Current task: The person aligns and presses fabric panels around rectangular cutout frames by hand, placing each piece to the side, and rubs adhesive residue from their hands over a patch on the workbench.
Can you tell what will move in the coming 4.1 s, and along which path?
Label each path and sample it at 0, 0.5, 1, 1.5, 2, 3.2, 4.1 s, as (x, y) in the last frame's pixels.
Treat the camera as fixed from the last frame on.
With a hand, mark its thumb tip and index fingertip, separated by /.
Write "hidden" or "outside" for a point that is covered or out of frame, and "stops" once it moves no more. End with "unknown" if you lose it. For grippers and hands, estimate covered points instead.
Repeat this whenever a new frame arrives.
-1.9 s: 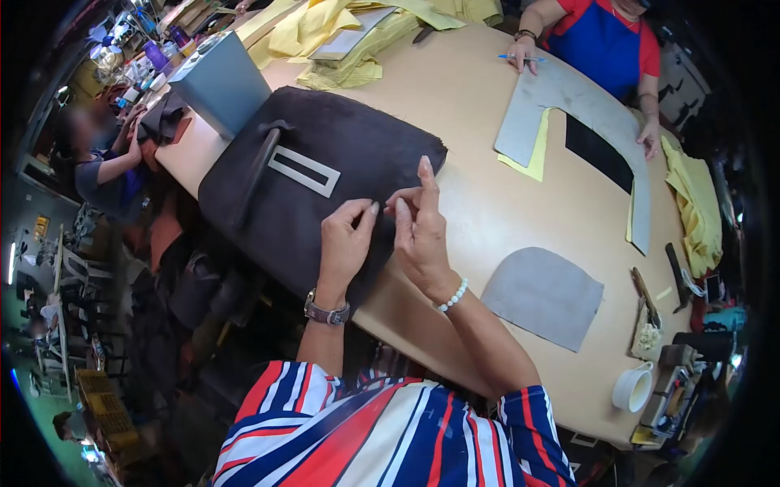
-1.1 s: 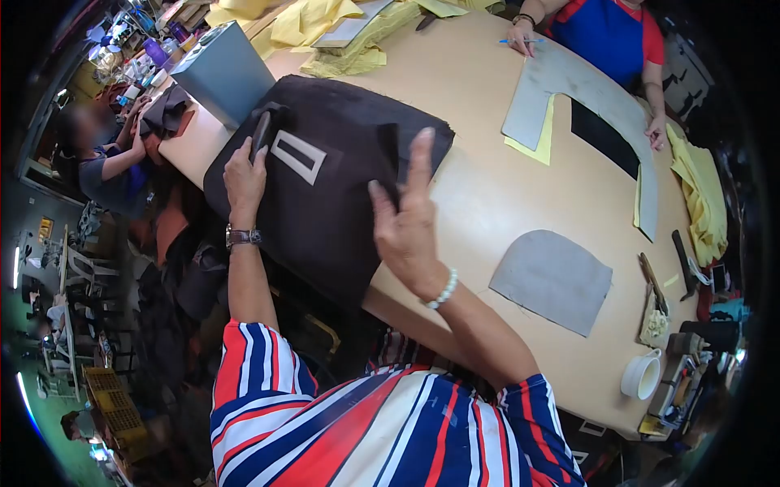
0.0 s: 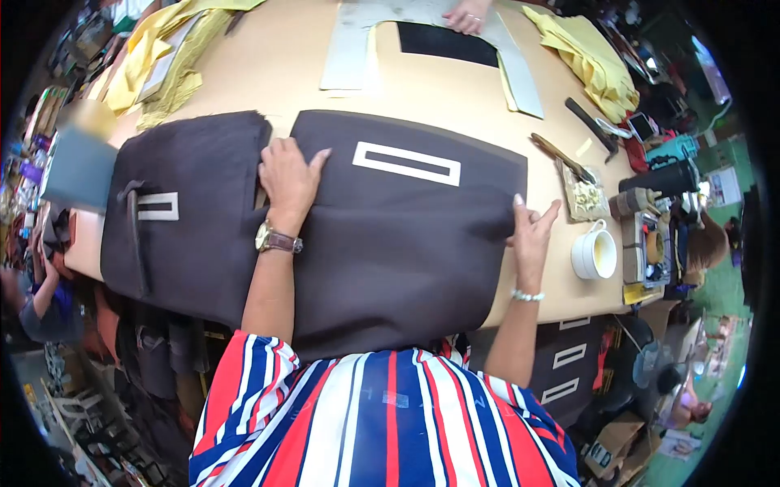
dark brown fabric panel with rectangular frame: (400, 231) (412, 244) (423, 253) (433, 254) (435, 253) (415, 249) (407, 249)
left hand: (322, 151)/(297, 148) (296, 174)/(280, 140) (309, 206)/(312, 183) (363, 228)/(325, 197) (360, 229)/(324, 198) (363, 230)/(322, 198) (301, 240)/(271, 203)
right hand: (516, 201)/(555, 202) (537, 217)/(566, 196) (538, 238)/(573, 215) (580, 247)/(609, 235) (589, 260)/(603, 256) (485, 229)/(487, 197) (470, 230)/(461, 191)

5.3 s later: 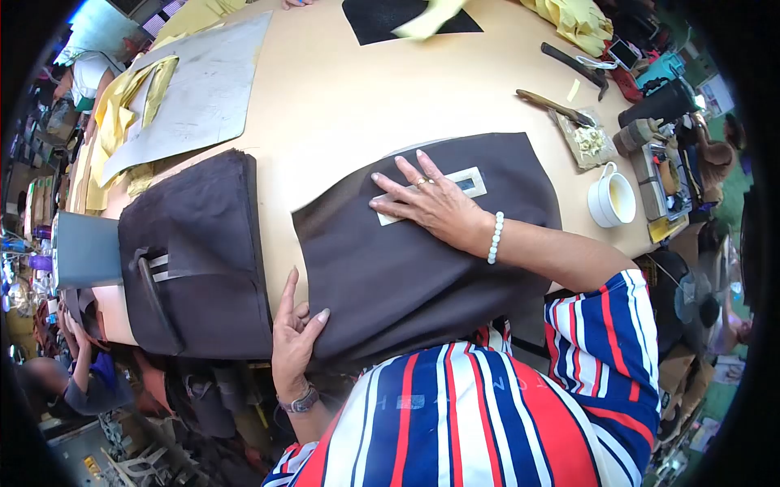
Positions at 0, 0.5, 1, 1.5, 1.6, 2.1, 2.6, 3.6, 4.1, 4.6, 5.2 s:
dark brown fabric panel with rectangular frame: (414, 253) (429, 250) (441, 245) (449, 189) (434, 160) (429, 12) (438, 214) (424, 205) (418, 207) (419, 214) (411, 188)
left hand: (328, 313)/(295, 271) (331, 314)/(310, 272) (327, 347)/(329, 323) (249, 116)/(256, 88) (244, 75)/(253, 53) (168, 85)/(173, 52) (326, 312)/(327, 292) (327, 244)/(329, 223) (317, 240)/(318, 224) (311, 250)/(316, 227) (297, 161)/(295, 145)
right hand: (413, 213)/(371, 201) (450, 229)/(405, 235) (540, 264)/(573, 235) (528, 77)/(531, 68) (510, 40)/(513, 34) outside (567, 242)/(586, 206) (511, 92)/(534, 58) (510, 136)/(510, 88) (509, 160)/(501, 118) (499, 98)/(516, 75)

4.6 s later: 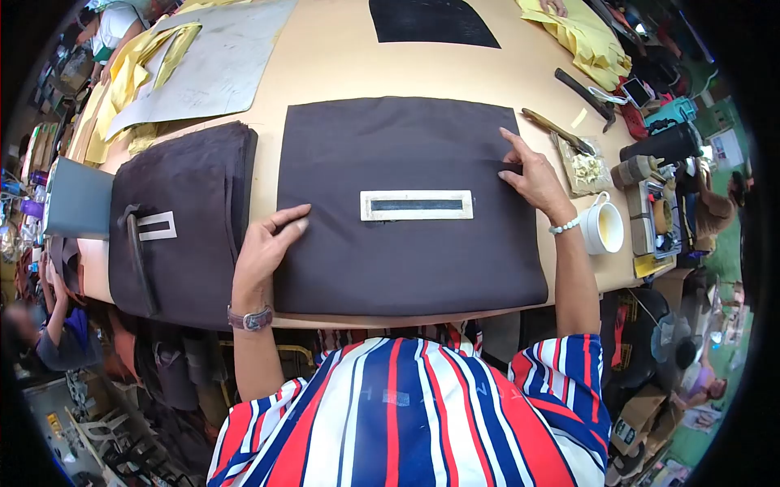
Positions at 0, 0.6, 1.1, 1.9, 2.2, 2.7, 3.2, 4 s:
dark brown fabric panel with rectangular frame: (408, 207) (405, 182) (399, 173) (414, 184) (418, 195) (418, 195) (418, 195) (433, 177)
left hand: (299, 230)/(307, 209) (300, 143)/(300, 127) (294, 133)/(295, 118) (332, 134)/(313, 118) (328, 133)/(311, 117) (504, 220)/(503, 177) (351, 239)/(326, 200) (310, 153)/(274, 143)
right hand: (506, 174)/(504, 132) (506, 114)/(526, 95) (504, 107)/(526, 88) (369, 268)/(376, 216) (445, 301)/(464, 259) (521, 283)/(552, 258) (523, 282)/(551, 258) (510, 157)/(553, 135)

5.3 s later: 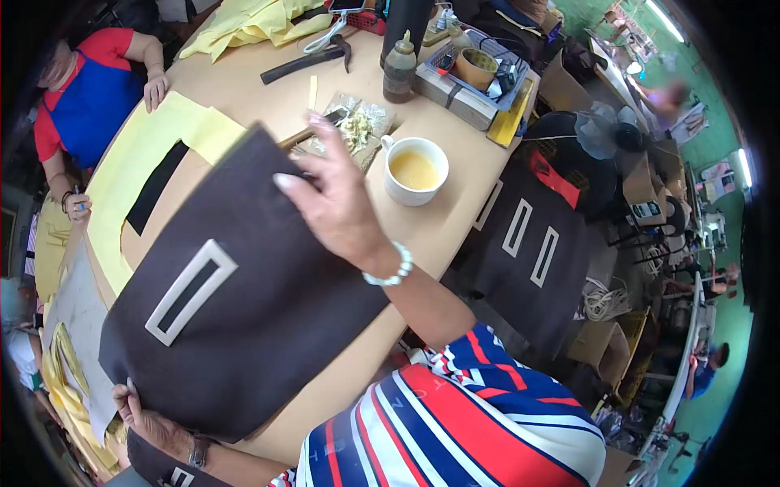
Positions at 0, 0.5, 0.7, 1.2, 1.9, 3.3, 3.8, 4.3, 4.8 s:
dark brown fabric panel with rectangular frame: (238, 298) (536, 295) (564, 306) (517, 254) (505, 237) hidden hidden hidden hidden
dark brown fabric panel with rectangular frame: (171, 469) (171, 469) (171, 469) (171, 469) (171, 469) (171, 469) (196, 477) (200, 474) (219, 429)
left hand: (131, 392)/(121, 379) (458, 346)/(491, 324) (512, 330)/(535, 307) (471, 278)/(470, 260) (468, 278)/(457, 277) (210, 454)/(198, 458) (205, 467)/(200, 464) outside outside
right hand: (284, 178)/(298, 131) (597, 233)/(604, 210) (619, 235)/(625, 214) (532, 158)/(539, 139) (530, 155)/(540, 154) (184, 436)/(165, 411) (193, 453)/(167, 421) (188, 456)/(149, 435) (210, 358)/(199, 315)

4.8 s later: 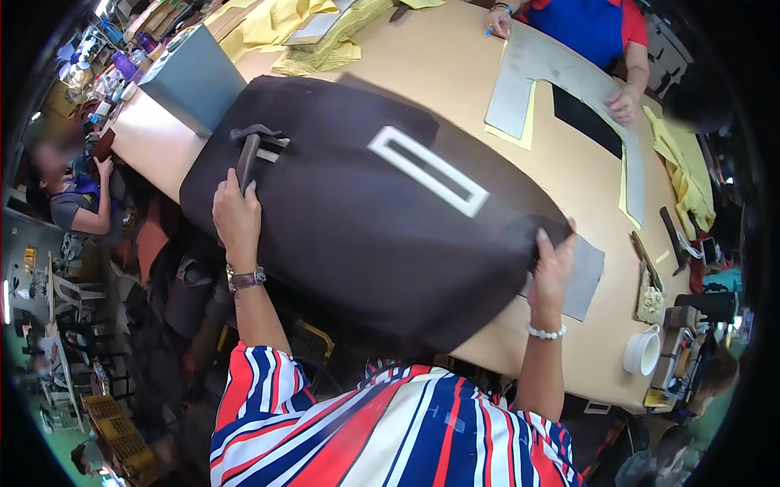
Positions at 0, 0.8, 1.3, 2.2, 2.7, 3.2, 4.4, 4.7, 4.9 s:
dark brown fabric panel with rectangular frame: (396, 219) (496, 257) (525, 303) stops
hammer with dark handle: (247, 162) (246, 182) stops
left hand: (249, 183)/(230, 170) (466, 143)/(453, 135) (456, 239)/(477, 214) (504, 268)/(508, 231) (502, 270)/(508, 230) unknown
right hand: (541, 233)/(566, 216) (584, 300)/(606, 301) (612, 321)/(641, 310) (641, 340)/(664, 339) (644, 351)/(649, 356) (651, 369)/(652, 347) (582, 297)/(593, 266) (581, 301)/(589, 267) (567, 294)/(579, 263)

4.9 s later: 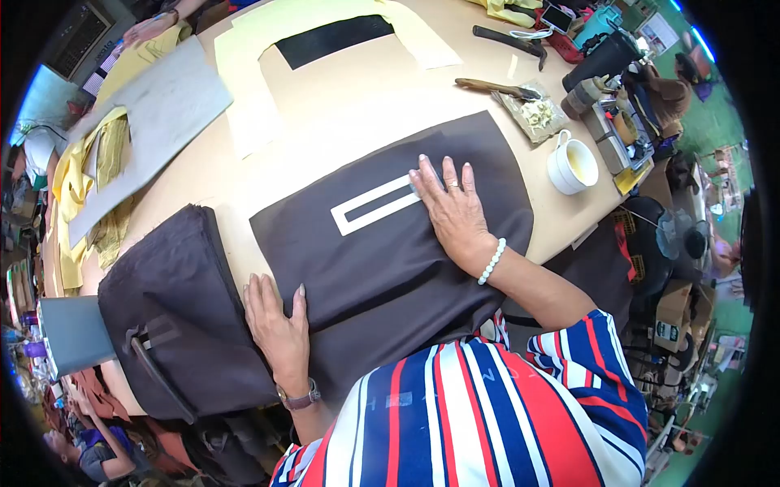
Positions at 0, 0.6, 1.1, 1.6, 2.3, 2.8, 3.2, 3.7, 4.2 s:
dark brown fabric panel with rectangular frame: (392, 243) (390, 256) (391, 252) (397, 254) (402, 250) (374, 238) (318, 100) (339, 84) (390, 212)
left hand: (297, 291)/(263, 277) (294, 303)/(278, 299) (297, 325)/(255, 303) (304, 314)/(273, 282) (298, 328)/(257, 289) (199, 216)/(182, 183) (129, 84)/(131, 50) (227, 236)/(211, 191) (319, 333)/(308, 305)
right hand: (435, 204)/(416, 170) (367, 235)/(338, 204) (381, 226)/(340, 228) (376, 228)/(346, 218) (530, 238)/(558, 210) (497, 90)/(503, 72) outside (504, 38)/(510, 13) (525, 198)/(541, 166)

